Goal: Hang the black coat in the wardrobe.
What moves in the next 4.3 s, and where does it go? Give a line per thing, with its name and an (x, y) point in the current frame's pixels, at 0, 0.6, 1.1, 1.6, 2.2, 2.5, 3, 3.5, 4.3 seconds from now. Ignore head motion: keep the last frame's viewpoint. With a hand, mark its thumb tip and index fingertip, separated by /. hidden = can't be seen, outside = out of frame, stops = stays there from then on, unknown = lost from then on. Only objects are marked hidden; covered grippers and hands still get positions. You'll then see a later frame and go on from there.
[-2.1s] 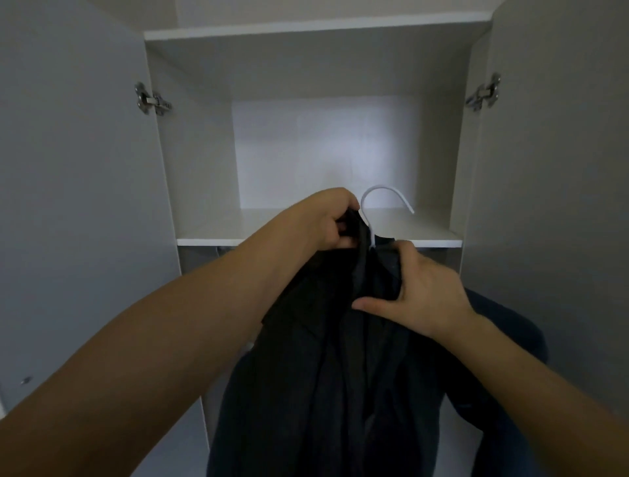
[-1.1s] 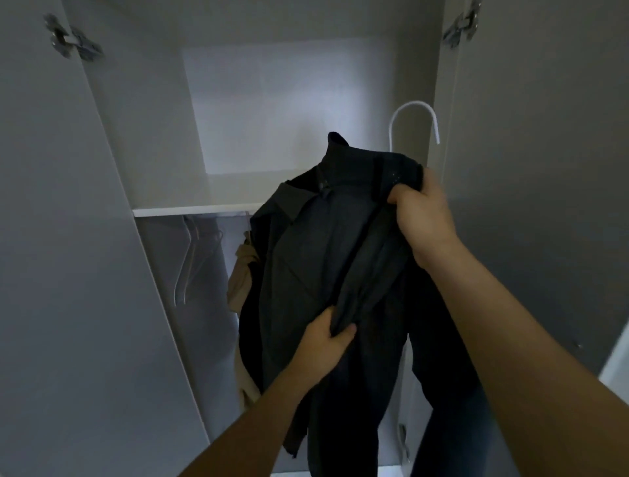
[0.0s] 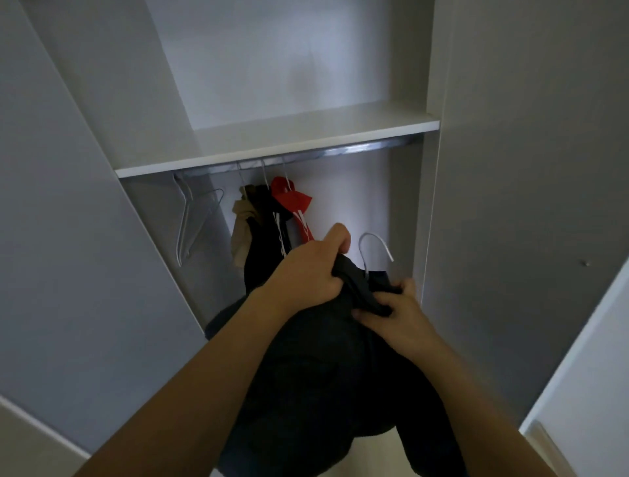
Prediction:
black coat: (329, 369) (350, 356) (353, 371) (361, 373) (360, 388) (361, 400) (363, 414) (364, 398) (369, 397)
white hanger: (367, 269) (429, 276) (407, 284) (419, 292) (399, 290) (396, 298) hidden hidden (407, 304)
left hand: (332, 275)/(342, 254) (292, 308)/(297, 311) (353, 307)/(349, 313) (295, 305)/(300, 306) (369, 293)/(373, 291) (350, 293)/(345, 287) (339, 311)/(357, 293) (341, 290)/(349, 290) (348, 265)/(353, 286)
right hand: (350, 312)/(356, 312) (394, 329)/(409, 291) (374, 338)/(388, 284) (412, 315)/(405, 318) (371, 325)/(372, 326) (379, 324)/(379, 328) (376, 341)/(381, 331) (394, 321)/(389, 321) (406, 326)/(397, 335)

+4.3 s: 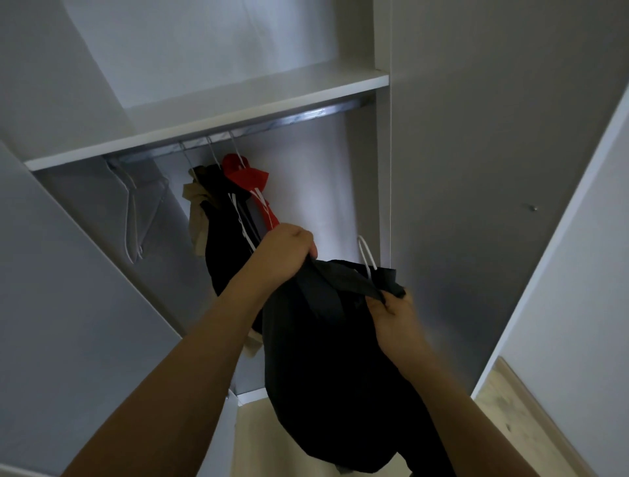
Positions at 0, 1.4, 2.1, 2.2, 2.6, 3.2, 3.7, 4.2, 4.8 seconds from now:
black coat: (339, 369) (361, 372) (379, 371) (380, 373) (375, 370) (375, 375) (366, 380) (356, 383) (349, 386)
white hanger: (370, 271) (386, 275) (386, 245) (388, 244) (407, 241) (394, 253) (377, 267) (358, 271) (366, 268)
left hand: (305, 239)/(312, 260) (355, 241)/(334, 277) (348, 270)/(352, 270) (344, 269)/(351, 275) (314, 251)/(338, 248) (328, 241)/(338, 253) (357, 253)/(349, 265) (335, 239)/(338, 245) (331, 245)/(338, 247)
right hand: (371, 293)/(362, 303) (384, 301)/(378, 311) (351, 296)/(354, 273) (355, 289)/(361, 289) (392, 269)/(389, 291) (381, 271)/(379, 291) (366, 289)/(357, 303) (349, 294)/(337, 303) (347, 295)/(340, 302)

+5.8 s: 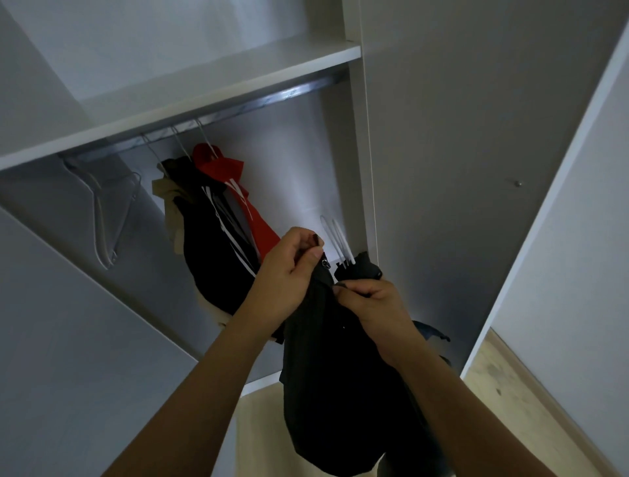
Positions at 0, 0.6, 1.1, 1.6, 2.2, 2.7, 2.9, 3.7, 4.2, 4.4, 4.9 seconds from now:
black coat: (344, 384) (345, 371) (351, 380) (358, 380) (359, 380) (356, 387) (360, 390) (359, 369) (338, 383) (333, 386) (338, 372)
white hanger: (345, 258) (347, 250) (356, 241) (353, 236) (360, 236) (365, 234) (364, 227) (373, 210) (346, 259) (336, 263) (336, 264)
left hand: (319, 248)/(327, 243) (302, 249)/(307, 250) (303, 245)/(304, 245) (326, 265)/(332, 260) (335, 268)/(341, 264) (329, 276)/(331, 277) (326, 293)/(330, 300) (337, 286)/(345, 295) (314, 276)/(325, 281) (310, 278)/(321, 283) (293, 273)/(304, 277)
right hand: (331, 288)/(322, 291) (333, 282)/(329, 293) (347, 273)/(341, 289) (339, 272)/(339, 288) (348, 276)/(346, 291) (347, 266)/(340, 279) (345, 262)/(340, 279) (352, 238)/(345, 244) (329, 302)/(325, 310) (325, 317)/(326, 317) (340, 292)/(342, 307)

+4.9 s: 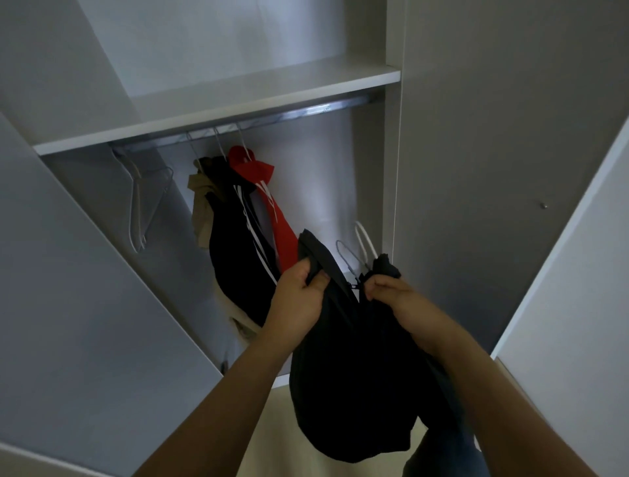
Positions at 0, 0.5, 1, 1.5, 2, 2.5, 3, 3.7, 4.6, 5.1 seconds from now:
black coat: (359, 364) (359, 334) (349, 310) (376, 314) (340, 335) (356, 334) (340, 315) (356, 324) (387, 336) (392, 363)
white hanger: (365, 264) (419, 237) (373, 198) (375, 184) (329, 204) (335, 218) (332, 251) (349, 241) (365, 225) (368, 251)
left hand: (324, 268)/(336, 271) (267, 241)/(275, 241) (239, 351)/(232, 364) (359, 261)/(347, 283) (295, 278)/(307, 317) (257, 247)/(262, 244) (235, 163)/(234, 150) (264, 173)/(268, 161) (321, 217)/(319, 221) (302, 256)/(307, 261)
right hand: (365, 291)/(367, 303) (397, 262)/(392, 268) (364, 228)/(362, 237) (366, 215)/(366, 224) (333, 229)/(333, 248) (344, 254)/(350, 266) (347, 269)/(355, 283) (359, 254)/(367, 269) (368, 232)/(370, 253) (372, 254)/(380, 276)

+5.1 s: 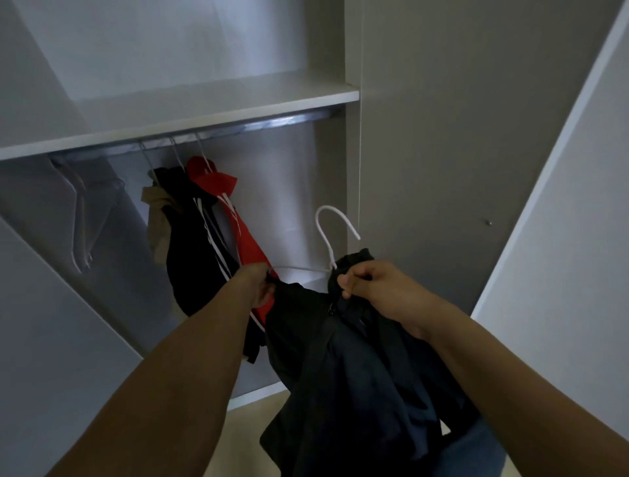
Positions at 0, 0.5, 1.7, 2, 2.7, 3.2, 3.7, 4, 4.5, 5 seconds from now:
black coat: (359, 379) (352, 354) (338, 365) (338, 346) (319, 355) (316, 367) (329, 364) (336, 372) (326, 371) (321, 368)
white hanger: (332, 269) (349, 256) (328, 241) (341, 222) (362, 219) (329, 244) (353, 247) (352, 252) (334, 265) (316, 272)
left hand: (268, 272)/(272, 277) (315, 260)/(327, 256) (324, 291)/(321, 299) (323, 281)/(317, 296) (280, 285)/(282, 282) (276, 279)/(294, 273) (276, 293)/(287, 293) (283, 296)/(301, 291) (288, 281)/(291, 285) (290, 283)/(299, 288)
right hand: (337, 273)/(344, 295) (349, 270)/(353, 291) (328, 259)/(326, 266) (341, 238)/(345, 260) (349, 255)/(351, 276) (333, 283)/(309, 272) (351, 281)/(354, 284) (354, 292)/(342, 295) (337, 301)/(310, 283) (308, 298)/(315, 314)

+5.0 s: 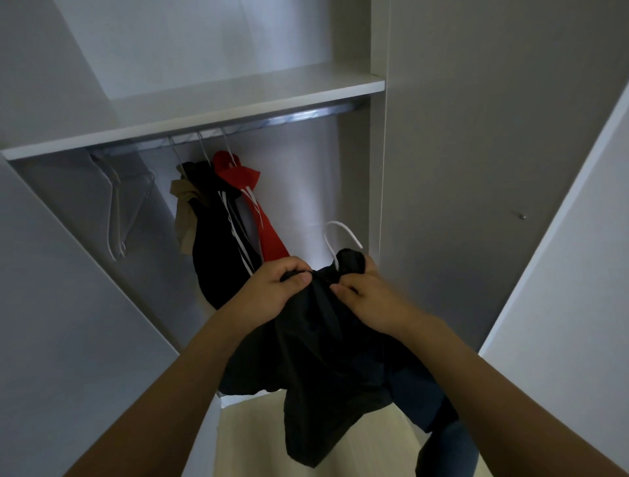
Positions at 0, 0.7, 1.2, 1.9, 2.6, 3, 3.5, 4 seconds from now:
black coat: (339, 359) (342, 361) (343, 345) (355, 339) (340, 338) (373, 313) (384, 312) (349, 338)
white hanger: (336, 264) (339, 266) (337, 251) (352, 224) (353, 216) (399, 196) (376, 191) (346, 220)
left hand: (310, 274)/(319, 279) (316, 280)/(312, 287) (302, 286)/(305, 275) (310, 278)/(319, 274) (289, 274)/(294, 275) (288, 286)/(284, 308) (365, 250)/(359, 272) (317, 282)/(300, 303)
right hand: (328, 290)/(335, 305) (333, 288)/(336, 302) (337, 271)/(349, 283) (348, 242)/(352, 250) (346, 234)/(358, 246) (387, 207)/(385, 215) (371, 203)/(370, 220) (354, 202)/(350, 214)

